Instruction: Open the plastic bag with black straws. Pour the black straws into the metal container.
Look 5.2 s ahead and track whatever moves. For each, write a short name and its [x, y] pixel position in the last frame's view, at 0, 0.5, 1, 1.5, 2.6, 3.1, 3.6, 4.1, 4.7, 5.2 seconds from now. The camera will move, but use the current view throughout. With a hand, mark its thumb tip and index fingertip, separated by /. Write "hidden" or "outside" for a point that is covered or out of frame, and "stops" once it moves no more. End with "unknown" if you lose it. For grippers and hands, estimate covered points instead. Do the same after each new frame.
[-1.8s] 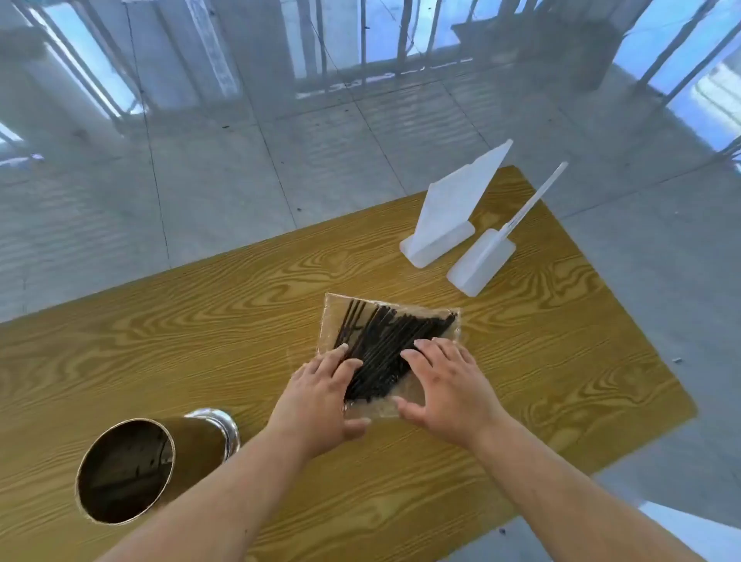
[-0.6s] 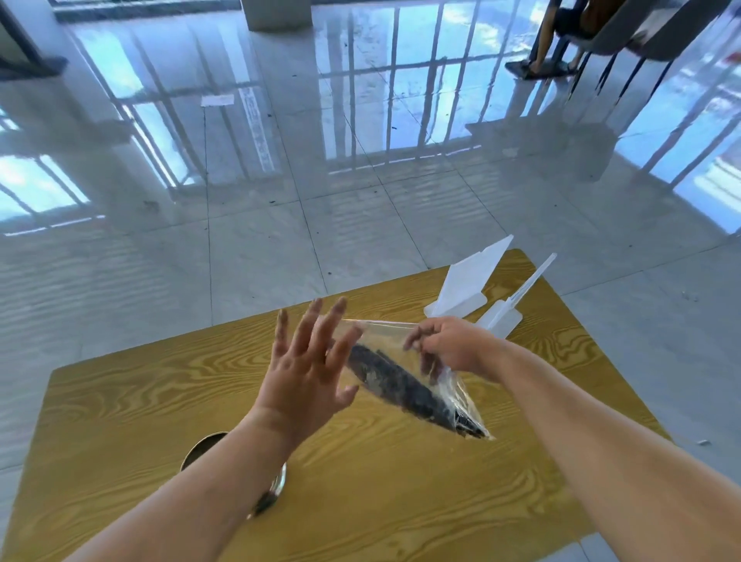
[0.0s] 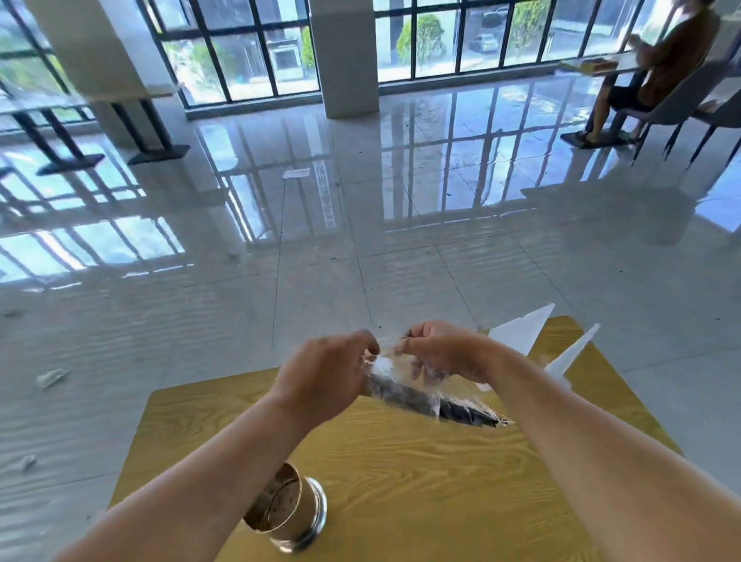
clear plastic bag: [419, 388] [312, 358] [240, 315] [262, 297] [247, 290] [242, 292] [244, 290] [241, 286] [240, 285] [220, 286]
bunch of black straws: [428, 402] [316, 417] [299, 357] [330, 318] [308, 323] [303, 322] [305, 320] [300, 315] [303, 316] [285, 316]
left hand: [362, 365]/[372, 351] [306, 289]/[293, 302] [146, 269]/[146, 277] [142, 313]/[145, 326] [91, 289]/[56, 282] [123, 294]/[107, 285] [78, 279]/[56, 276] [98, 297]/[103, 280] [78, 280]/[44, 296] [79, 295]/[100, 298]
right hand: [396, 347]/[400, 357] [410, 343]/[399, 350] [340, 327]/[336, 328] [373, 268]/[356, 270] [375, 232]/[365, 237] [359, 227]/[346, 235] [366, 222]/[354, 227] [360, 213]/[345, 221] [363, 214]/[350, 221] [359, 211]/[342, 218]

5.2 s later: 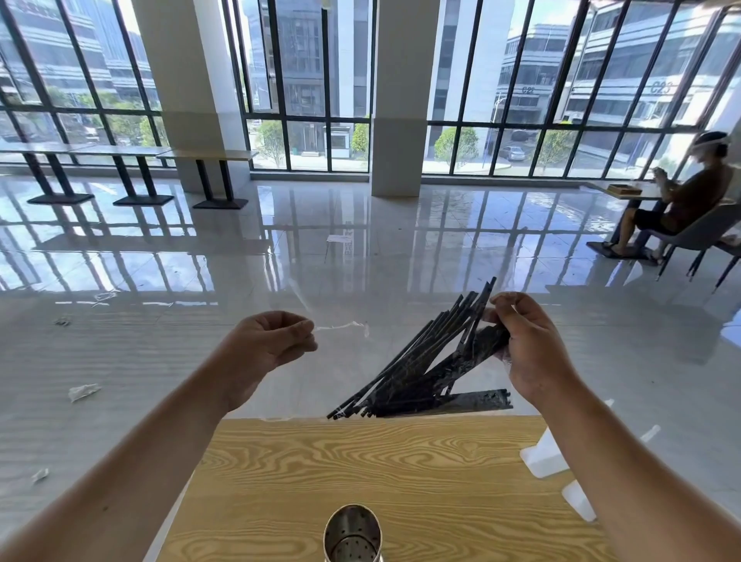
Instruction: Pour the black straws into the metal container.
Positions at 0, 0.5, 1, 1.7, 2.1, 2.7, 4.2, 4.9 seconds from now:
clear plastic bag: [386, 336] [378, 341] [392, 336] [386, 354] [389, 351] [402, 330] [407, 346] [409, 318]
bunch of black straws: [431, 367] [412, 369] [414, 366] [404, 384] [405, 383] [423, 374] [404, 393] [409, 384]
left hand: [308, 327]/[311, 330] [365, 372]/[375, 364] [406, 352]/[411, 345] [433, 376]/[433, 355] [444, 376]/[434, 356] [316, 297]/[323, 305] [365, 287]/[361, 293] [365, 238]/[363, 249]
right hand: [497, 298]/[490, 302] [481, 293]/[476, 298] [486, 283]/[484, 287] [460, 287]/[460, 284] [476, 305]/[472, 300] [517, 308]/[519, 303] [473, 398]/[460, 394] [463, 386]/[454, 383]

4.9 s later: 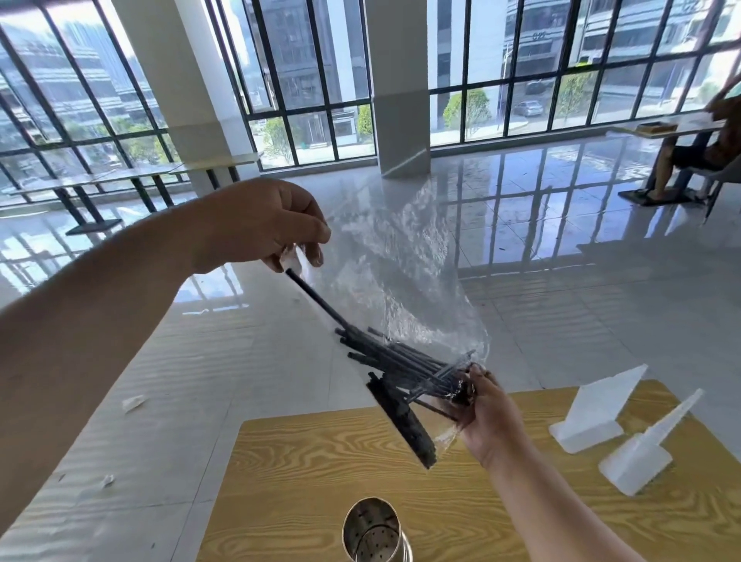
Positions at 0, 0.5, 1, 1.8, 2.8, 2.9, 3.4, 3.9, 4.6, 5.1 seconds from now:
clear plastic bag: [394, 307] [390, 333] [445, 379] [478, 449] [422, 436] [420, 435] [413, 427] [403, 424] [414, 429] [422, 431]
bunch of black straws: [399, 377] [415, 385] [477, 434] [510, 492] [448, 479] [448, 480] [442, 476] [432, 482] [432, 495] [429, 500]
left hand: [323, 231]/[321, 243] [283, 292]/[280, 302] [368, 357]/[363, 357] [393, 451]/[391, 447] [350, 476]/[347, 472] [348, 478]/[345, 474] [347, 480]/[343, 470] [350, 490]/[341, 477] [352, 490]/[341, 477] [349, 482]/[332, 501]
right hand: [468, 370]/[457, 367] [498, 346]/[492, 344] [560, 383]/[557, 383] [586, 422]/[575, 421] [499, 380]/[491, 385] [493, 377]/[486, 382] [481, 370]/[474, 376] [462, 367]/[456, 373] [480, 373]/[473, 380] [494, 380]/[485, 386]

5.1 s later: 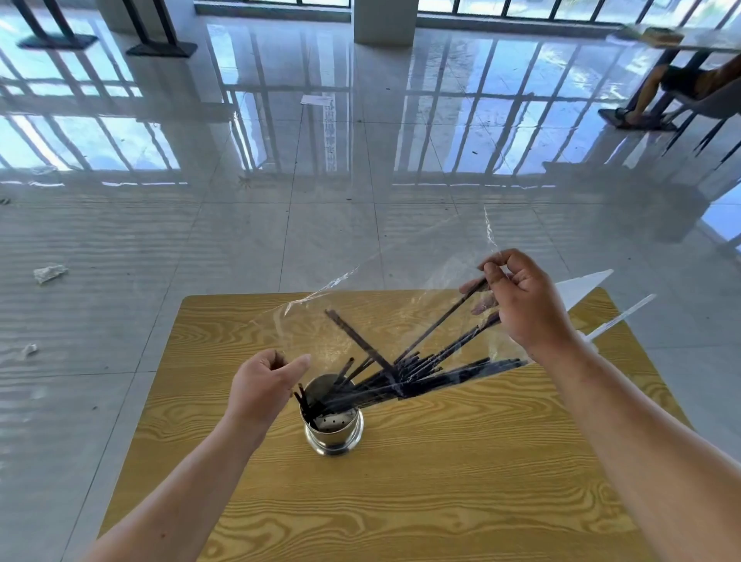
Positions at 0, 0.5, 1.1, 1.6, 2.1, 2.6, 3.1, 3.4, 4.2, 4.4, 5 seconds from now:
clear plastic bag: [399, 313] [408, 311] [405, 309] [394, 302] [365, 300] [360, 298] [360, 287] [360, 280] [334, 287] [327, 282] [341, 248]
bunch of black straws: [399, 378] [404, 379] [393, 379] [389, 373] [373, 370] [360, 372] [353, 373] [335, 391] [329, 399] stops
left hand: [311, 358]/[291, 376] [336, 373]/[333, 374] [273, 346]/[291, 337] [301, 337]/[301, 335] [275, 349]/[276, 349] [271, 353]/[271, 353] [273, 345]/[274, 345] [269, 339]/[271, 341] [256, 362]/[257, 364] [251, 366]/[250, 367] [244, 340]/[239, 343]
right hand: [488, 264]/[479, 270] [497, 262]/[489, 269] [489, 256]/[480, 261] [470, 242]/[462, 247] [431, 235]/[427, 243] [424, 233]/[419, 242] [428, 209]/[420, 219] [425, 201]/[417, 212] [355, 205]/[352, 220] [344, 193]/[339, 209] [360, 146]/[357, 163]

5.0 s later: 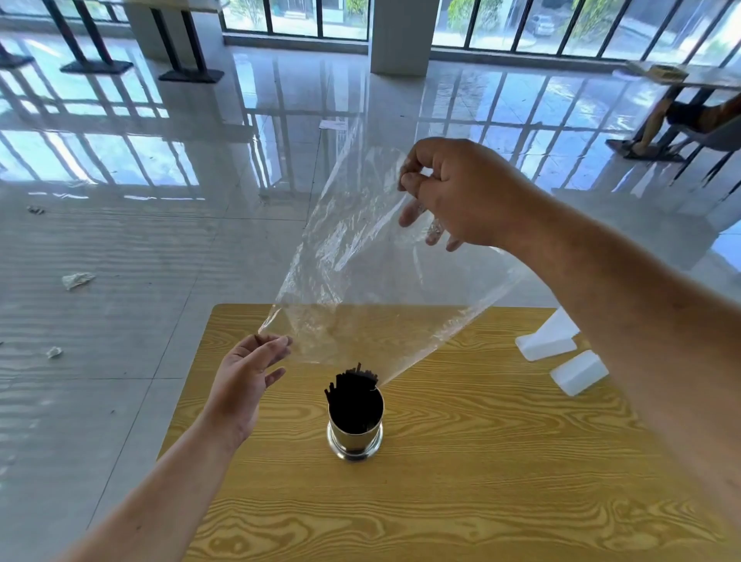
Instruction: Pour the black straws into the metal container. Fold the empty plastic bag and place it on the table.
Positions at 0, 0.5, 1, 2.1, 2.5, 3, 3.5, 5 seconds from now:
clear plastic bag: [382, 261] [419, 252] [448, 219] [407, 284] [410, 288] [423, 289] [417, 325] [475, 320]
left hand: [288, 340]/[284, 343] [308, 322]/[284, 313] [351, 315]/[328, 299] [360, 264]/[372, 261] [346, 257]/[355, 259] [336, 272]/[346, 269] [353, 269]/[364, 228] [453, 287]/[455, 279]
right hand: [407, 176]/[404, 189] [471, 155]/[466, 170] [583, 172]/[571, 179] [478, 256]/[467, 260] [466, 274]/[466, 271] [491, 279]/[497, 276] [485, 305]/[479, 282] [511, 295]/[510, 284]

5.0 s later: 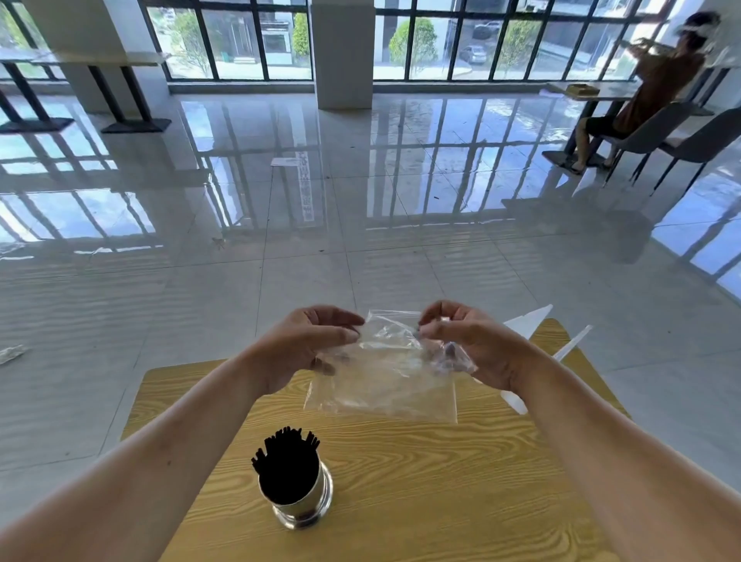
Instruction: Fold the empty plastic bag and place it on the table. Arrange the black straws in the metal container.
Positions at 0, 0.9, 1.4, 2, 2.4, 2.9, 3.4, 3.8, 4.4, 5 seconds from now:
clear plastic bag: [386, 369] [420, 430] [418, 451] [416, 460] [416, 461] [385, 500] [378, 499] [386, 479] [383, 486] [383, 486]
left hand: [357, 338]/[363, 327] [371, 427]/[366, 396] [417, 460]/[408, 427] [414, 471]/[405, 441] [416, 467]/[405, 434] [384, 455]/[379, 446] [378, 541]/[377, 494] [373, 448]/[372, 435] [273, 470]/[271, 466] [231, 427]/[231, 427]
right hand: [417, 339]/[417, 326] [445, 428]/[457, 425] [420, 460]/[416, 427] [423, 473]/[419, 441] [421, 468]/[419, 434] [390, 480]/[383, 456] [405, 486]/[393, 458] [409, 493]/[405, 478] [303, 463]/[296, 462] [329, 443]/[319, 448]

